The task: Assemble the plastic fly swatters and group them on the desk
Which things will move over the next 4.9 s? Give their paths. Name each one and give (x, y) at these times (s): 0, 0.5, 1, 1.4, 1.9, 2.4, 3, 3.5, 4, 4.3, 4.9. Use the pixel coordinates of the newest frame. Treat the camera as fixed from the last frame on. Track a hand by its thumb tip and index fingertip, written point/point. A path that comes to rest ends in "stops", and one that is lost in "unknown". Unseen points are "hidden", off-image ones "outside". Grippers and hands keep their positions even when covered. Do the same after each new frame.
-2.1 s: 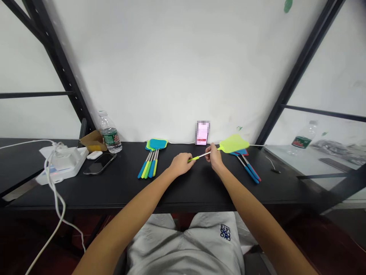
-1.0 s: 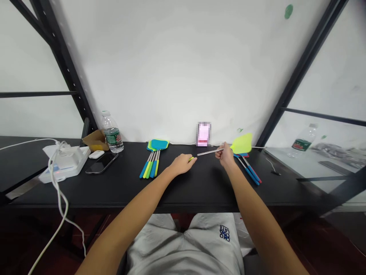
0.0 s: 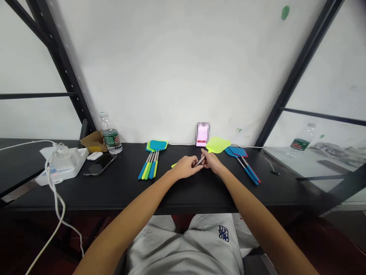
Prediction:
lime green swatter head: (218, 145) (225, 147) (210, 149) (206, 152) (203, 157) (205, 161) (206, 158) (206, 157) (211, 154) (211, 160) (209, 162)
metal swatter rod: (200, 161) (201, 159) (187, 169) (189, 166) hidden hidden hidden hidden (186, 173) (194, 164) (195, 167)
right hand: (201, 149)/(203, 159) (214, 144)/(212, 152) (198, 150)/(199, 161) (213, 146)/(212, 150) (209, 152)/(209, 157) (210, 150)/(210, 157) (212, 148)/(210, 155) (214, 145)/(212, 153) (222, 143)/(217, 150) (216, 150)/(216, 157) (214, 156)/(215, 157)

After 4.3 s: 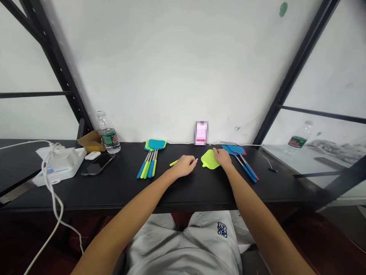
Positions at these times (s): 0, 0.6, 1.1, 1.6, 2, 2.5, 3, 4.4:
lime green swatter head: (210, 159) (207, 160) (207, 156) (205, 156) (204, 154) (204, 154) (205, 153) (204, 157)
right hand: (215, 148)/(215, 156) (212, 154)/(214, 156) (213, 149)/(212, 155) (212, 148)/(210, 155) (209, 148)/(211, 156) (207, 148)/(211, 155) (209, 146)/(211, 152) (208, 149)/(212, 158)

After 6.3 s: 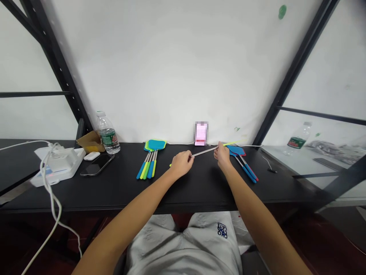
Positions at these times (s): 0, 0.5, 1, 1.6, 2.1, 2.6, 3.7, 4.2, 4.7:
lime green swatter head: (230, 144) (231, 144) (231, 143) (233, 143) (224, 142) (215, 144) (216, 145) (182, 119) (171, 129)
lime green handle grip: (171, 165) (183, 160) (186, 160) (188, 159) (196, 161) hidden hidden (176, 170) (165, 170)
metal swatter rod: (205, 151) (204, 152) (203, 153) (204, 153) (204, 155) (199, 156) (199, 156) (179, 144) hidden
left hand: (192, 157)/(191, 159) (182, 162)/(178, 159) (184, 161)/(183, 161) (185, 160)/(185, 161) (195, 163)/(194, 164) (196, 162)/(194, 165) (194, 161)/(194, 165) (181, 143)/(179, 150) unknown

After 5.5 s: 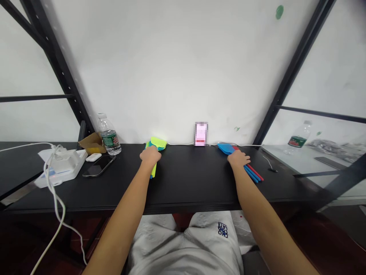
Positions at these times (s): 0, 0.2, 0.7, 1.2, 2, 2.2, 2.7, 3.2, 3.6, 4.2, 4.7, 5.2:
blue swatter head: (226, 147) (226, 147) (200, 140) (192, 144) (213, 140) (219, 139) (220, 140) (227, 139) (229, 141) (210, 146) (201, 150) (201, 152)
blue handle grip: hidden hidden hidden hidden hidden (192, 160) (193, 160) (194, 159) (182, 158) (178, 161) (174, 164) (174, 164)
metal swatter rod: hidden hidden hidden (205, 150) (202, 153) (201, 154) (203, 154) (206, 152) (206, 154) (197, 158) (183, 171) (192, 162)
left hand: (161, 155)/(155, 153) (160, 156)/(155, 152) (162, 156)/(159, 154) (162, 157)/(159, 155) (193, 160)/(190, 155) (193, 162)/(191, 161) (194, 162)/(192, 163) (194, 161)/(192, 164) (183, 159)/(180, 161) (196, 159)/(192, 162) (193, 160)/(192, 166) (194, 161)/(191, 167)
right hand: (234, 156)/(237, 153) (234, 155)/(236, 153) (214, 147)/(211, 146) (200, 148)/(200, 150) unknown

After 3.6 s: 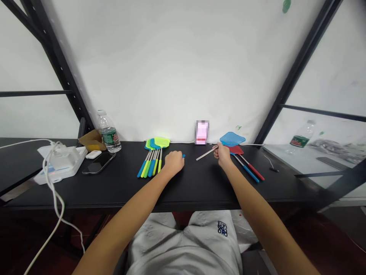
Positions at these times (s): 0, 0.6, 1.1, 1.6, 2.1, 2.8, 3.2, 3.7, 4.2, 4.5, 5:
blue swatter head: (232, 139) (212, 144) (203, 149) (202, 151) (204, 154) stops
blue handle grip: (183, 157) (180, 159) (176, 162) stops
metal swatter rod: (207, 153) (197, 156) (184, 169) (192, 160) (193, 164) (185, 173) (183, 173) stops
left hand: (183, 158)/(181, 159) (197, 158)/(193, 160) (194, 158)/(192, 164) (195, 160)/(191, 166) (196, 164)/(191, 169) (200, 163)/(195, 169) (202, 160)/(196, 166) (200, 160)/(194, 165) (201, 162)/(196, 167) stops
right hand: (217, 141)/(216, 147) (202, 145)/(198, 156) (193, 151)/(198, 162) (208, 144)/(211, 149) (212, 153)/(209, 151) (212, 151)/(210, 149) (213, 148)/(212, 146) (212, 144)/(210, 145) (212, 151)/(208, 147) (212, 150)/(210, 148) (211, 144)/(210, 146)

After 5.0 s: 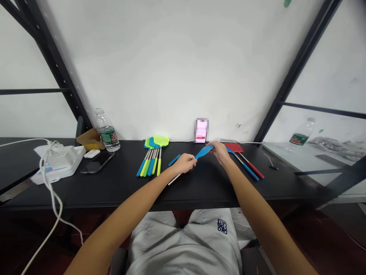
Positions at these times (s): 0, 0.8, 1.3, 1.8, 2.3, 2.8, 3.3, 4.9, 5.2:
blue handle grip: (174, 160) (174, 160) (174, 160) (174, 160) (174, 160) (174, 160) (174, 160) (181, 157) (187, 156)
left hand: (197, 161)/(195, 165) (200, 161)/(194, 166) (198, 161)/(194, 165) (198, 160)/(194, 165) (198, 159)/(194, 165) (197, 161)/(194, 165) (196, 160)/(193, 163) (178, 159)/(177, 158) (183, 158)/(183, 157)
right hand: (211, 143)/(209, 144) (211, 149)/(208, 145) (212, 143)/(210, 146) (210, 149)/(207, 144) (214, 149)/(211, 146) (209, 149)/(210, 150) (194, 154)/(198, 160) unknown

